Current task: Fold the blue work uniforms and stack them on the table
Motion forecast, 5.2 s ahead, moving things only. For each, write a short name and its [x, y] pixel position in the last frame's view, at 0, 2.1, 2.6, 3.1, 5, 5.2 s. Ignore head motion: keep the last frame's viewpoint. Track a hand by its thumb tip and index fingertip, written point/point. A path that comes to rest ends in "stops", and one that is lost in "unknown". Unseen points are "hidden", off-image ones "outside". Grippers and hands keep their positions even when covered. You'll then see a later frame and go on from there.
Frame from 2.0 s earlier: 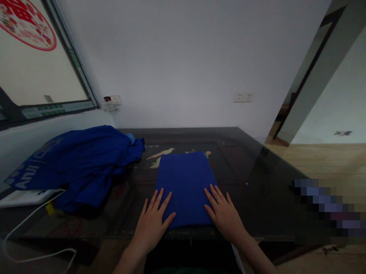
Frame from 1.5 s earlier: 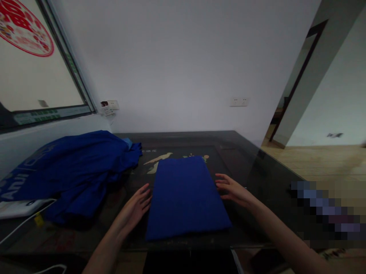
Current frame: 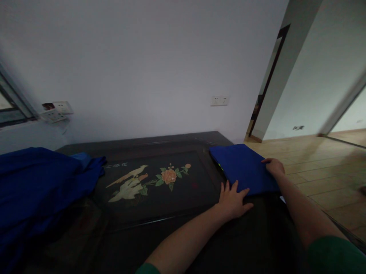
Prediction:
dark blue work shirt with reflective stripes: [34, 186] outside outside [136, 252] outside [149, 272]
left hand: [255, 206]/[249, 189] outside outside/[154, 260] [24, 209]/[26, 194] [55, 193]/[61, 188] [59, 186]/[69, 177]
right hand: [269, 167]/[262, 162] [178, 232]/[171, 223] [214, 193]/[209, 174] [207, 184]/[204, 178] unknown

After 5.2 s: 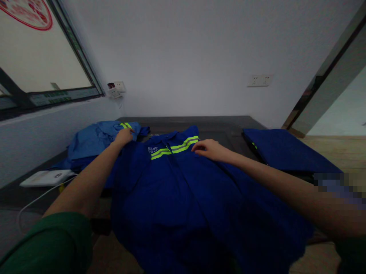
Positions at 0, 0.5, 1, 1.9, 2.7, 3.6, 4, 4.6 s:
dark blue work shirt with reflective stripes: [186, 199] [182, 186] [179, 181] [193, 179] [192, 183] stops
left hand: [131, 137]/[134, 133] [155, 144]/[150, 140] [153, 140]/[150, 142] [163, 116]/[161, 115] [180, 140]/[185, 137] [187, 145]/[186, 142] [185, 145]/[186, 138] [189, 143]/[187, 139]
right hand: [196, 153]/[191, 153] [203, 134]/[199, 128] [195, 134]/[192, 134] [230, 107]/[233, 106] [187, 141]/[186, 141] [185, 143]/[186, 141] [192, 141]/[187, 138] [196, 136]/[195, 133]

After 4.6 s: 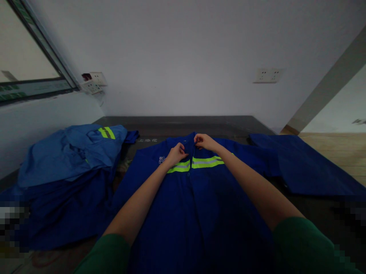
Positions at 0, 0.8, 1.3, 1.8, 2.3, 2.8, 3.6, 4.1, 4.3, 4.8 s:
left hand: [188, 155]/[185, 150] [180, 153]/[183, 147] [183, 152]/[187, 150] [184, 151]/[185, 151] [179, 153]/[185, 146] [180, 150]/[182, 148] [183, 147]/[181, 148] [183, 147]/[182, 148] [184, 147]/[183, 147] [157, 159]/[157, 152]
right hand: [196, 146]/[195, 143] [189, 150]/[188, 147] [190, 152]/[186, 148] [190, 149]/[187, 146] [187, 152]/[185, 149] [187, 153]/[185, 150] [187, 153]/[186, 146] [188, 152]/[186, 146] [186, 155]/[184, 150] [185, 153]/[183, 147]

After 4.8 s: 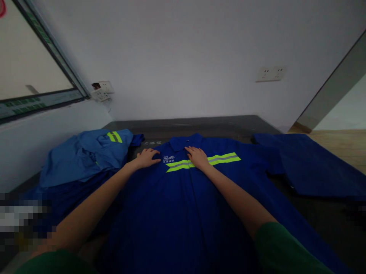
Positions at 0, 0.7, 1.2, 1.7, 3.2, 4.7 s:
dark blue work shirt with reflective stripes: [193, 205] [193, 197] [193, 197] [194, 198] [189, 198] [189, 198]
pile of light and dark blue uniforms: [81, 174] [81, 174] [81, 174] [81, 174] [75, 166] [77, 164]
left hand: [161, 161]/[161, 154] [137, 179]/[150, 162] [137, 153]/[138, 153] unknown
right hand: [188, 154]/[186, 148] [190, 146]/[188, 143] [180, 171]/[180, 161] [181, 174]/[180, 164] unknown

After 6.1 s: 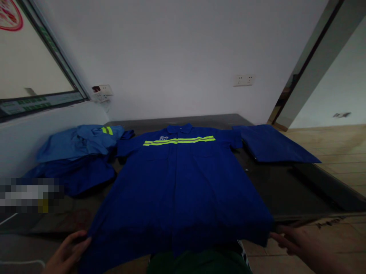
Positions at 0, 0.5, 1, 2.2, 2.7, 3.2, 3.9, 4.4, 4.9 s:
dark blue work shirt with reflective stripes: [177, 181] [178, 183] [178, 180] [181, 170] [179, 172] [178, 170] [179, 172] [179, 176] [179, 176]
right hand: [268, 232]/[272, 240] [263, 238]/[259, 238] [275, 239]/[291, 254] [243, 129]/[244, 127] [235, 135]/[235, 129] [233, 139]/[240, 131] [219, 136]/[220, 131] [222, 141]/[225, 138] [224, 138]/[225, 134]

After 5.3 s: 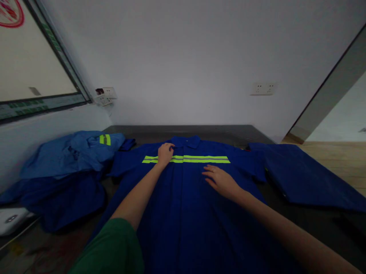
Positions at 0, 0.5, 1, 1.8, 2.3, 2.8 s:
dark blue work shirt with reflective stripes: [183, 201] [184, 200] [185, 201] [185, 205] [196, 207] [197, 210]
left hand: [171, 149]/[174, 147] [119, 162]/[114, 163] [121, 164]/[115, 165] [138, 144]/[138, 134] [188, 154]/[189, 144] [190, 163]/[193, 158]
right hand: [207, 179]/[202, 175] outside outside outside unknown

